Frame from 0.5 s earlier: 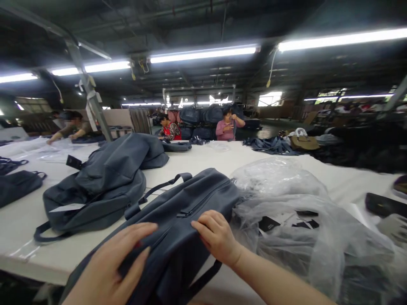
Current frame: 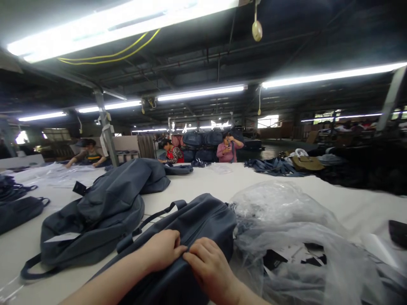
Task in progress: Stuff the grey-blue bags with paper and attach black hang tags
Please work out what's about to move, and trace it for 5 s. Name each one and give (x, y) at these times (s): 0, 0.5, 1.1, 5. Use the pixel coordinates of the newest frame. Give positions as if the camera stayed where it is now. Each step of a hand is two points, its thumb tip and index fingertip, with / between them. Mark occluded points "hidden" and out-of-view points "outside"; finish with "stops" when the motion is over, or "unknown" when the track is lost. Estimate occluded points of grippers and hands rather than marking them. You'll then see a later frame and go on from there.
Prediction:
grey-blue bag: (181, 246) (165, 286) (150, 274) (159, 252)
left hand: (183, 247)/(177, 250) (180, 258)/(176, 256) outside (238, 302)/(235, 271)
right hand: (190, 260)/(183, 259) (191, 269)/(184, 266) (183, 247)/(176, 244) (264, 283)/(260, 278)

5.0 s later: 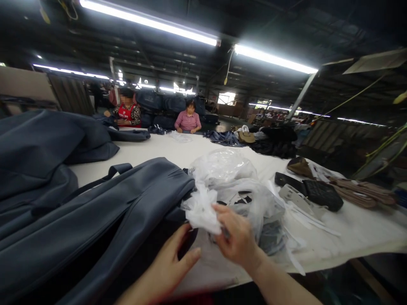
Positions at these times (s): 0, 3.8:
right hand: (217, 226)/(215, 223) (203, 165)/(213, 169)

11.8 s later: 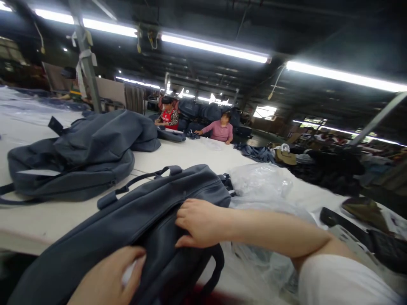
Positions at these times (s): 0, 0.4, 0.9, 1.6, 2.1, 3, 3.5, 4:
grey-blue bag: (140, 237) (152, 243) (161, 233) (162, 204) (156, 214) (156, 228) (148, 226) (152, 231)
crumpled white paper: (129, 273) (115, 226) (143, 223) (179, 195) (180, 200) (163, 214) outside hidden
left hand: (139, 252)/(141, 248) (137, 203)/(142, 198) (162, 206)/(167, 201) (183, 194)/(178, 200) (183, 198)/(183, 198) (173, 195)/(180, 193) outside unknown
right hand: (176, 252)/(182, 230) (193, 242)/(192, 227) (190, 235)/(186, 225) (196, 240)/(193, 225) (196, 241)/(193, 227) (183, 201)/(186, 198) (178, 180)/(180, 178) (174, 186)/(169, 180)

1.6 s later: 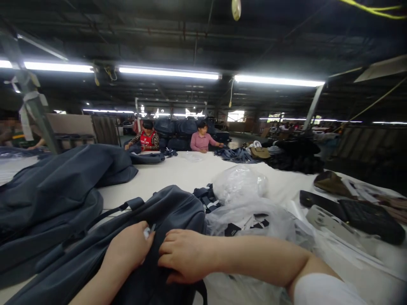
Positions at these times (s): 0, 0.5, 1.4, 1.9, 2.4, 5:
grey-blue bag: (137, 246) (130, 261) (130, 282) (122, 282) (126, 288) (137, 225)
crumpled white paper: (147, 232) (150, 237) (118, 270) hidden hidden hidden
left hand: (152, 229)/(147, 237) (152, 233)/(154, 233) (129, 239)/(140, 232) unknown
right hand: (167, 287)/(165, 266) (168, 287)/(165, 268) (148, 240)/(153, 234) (142, 214)/(146, 210) (136, 224)/(130, 218) (232, 238)/(240, 227)

